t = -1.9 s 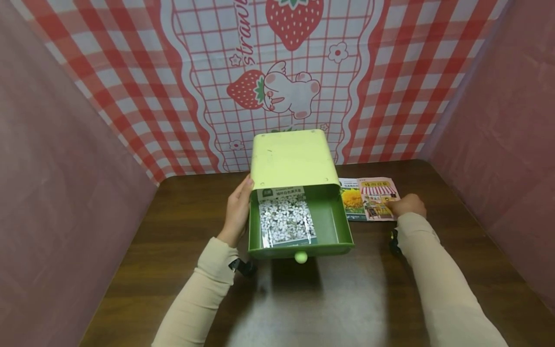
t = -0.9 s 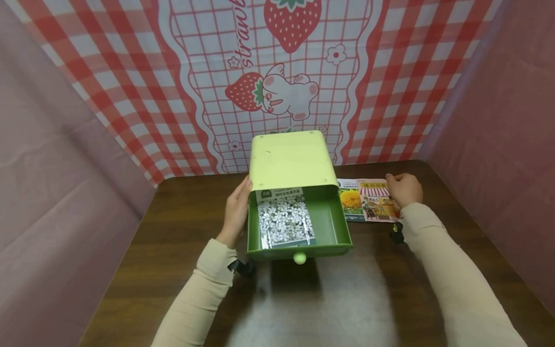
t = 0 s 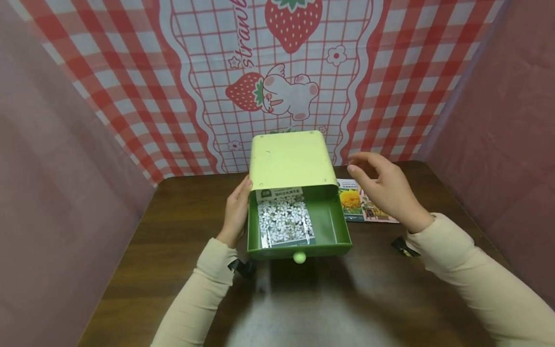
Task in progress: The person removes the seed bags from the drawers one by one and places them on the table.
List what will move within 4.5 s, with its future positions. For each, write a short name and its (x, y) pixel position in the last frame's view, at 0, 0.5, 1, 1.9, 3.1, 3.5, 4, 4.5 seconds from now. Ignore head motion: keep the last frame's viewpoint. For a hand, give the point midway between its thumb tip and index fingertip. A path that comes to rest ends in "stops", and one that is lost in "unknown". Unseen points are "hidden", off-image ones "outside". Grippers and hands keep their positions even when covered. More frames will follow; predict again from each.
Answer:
right hand: (352, 164) (308, 204) (296, 212) (295, 218) (300, 199) (307, 195) (302, 206) (298, 221)

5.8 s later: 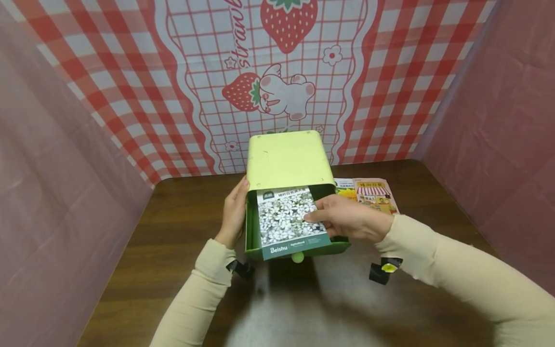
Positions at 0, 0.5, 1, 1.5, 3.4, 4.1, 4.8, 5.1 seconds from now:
white flower seed packet: (290, 222) (296, 232) (320, 204) (370, 158) hidden (407, 196) stops
right hand: (317, 217) (315, 228) (339, 203) (386, 159) unknown

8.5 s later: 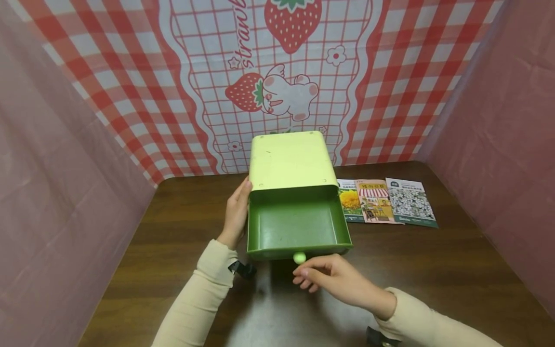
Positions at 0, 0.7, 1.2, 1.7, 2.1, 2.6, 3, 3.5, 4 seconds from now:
green drawer with round knob: (298, 226) (298, 225) (297, 221) (296, 212) (295, 205) (293, 198) stops
right hand: (301, 272) (300, 260) (297, 251) (296, 233) (294, 218) (294, 205) (294, 202) (297, 205) (302, 219)

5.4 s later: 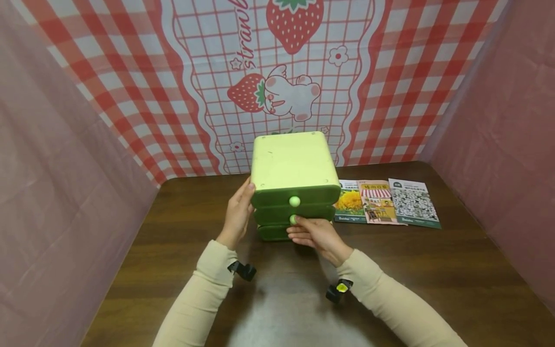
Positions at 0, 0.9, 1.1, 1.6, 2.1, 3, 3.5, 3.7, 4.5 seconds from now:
green drawer with round knob: (294, 216) (297, 226) (298, 230) (300, 239) (301, 245) stops
right hand: (297, 220) (300, 238) (302, 247) (304, 266) (306, 280) (308, 293) (317, 271) (320, 257) (304, 223)

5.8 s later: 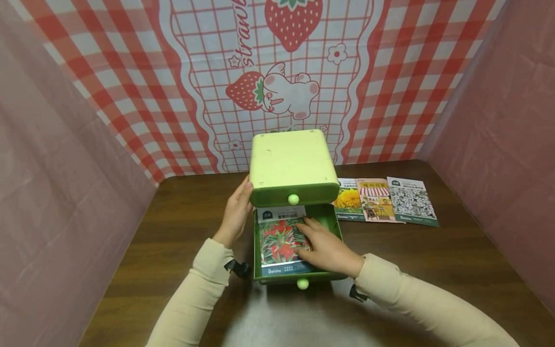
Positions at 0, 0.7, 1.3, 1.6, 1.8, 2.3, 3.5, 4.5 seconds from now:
red flower seed packet: (284, 240) (284, 241) (284, 240) (284, 241) (284, 241) (284, 241) (297, 240) (359, 249)
right hand: (300, 235) (305, 224) (309, 221) (305, 228) (305, 237) (301, 246) (315, 237) (372, 242)

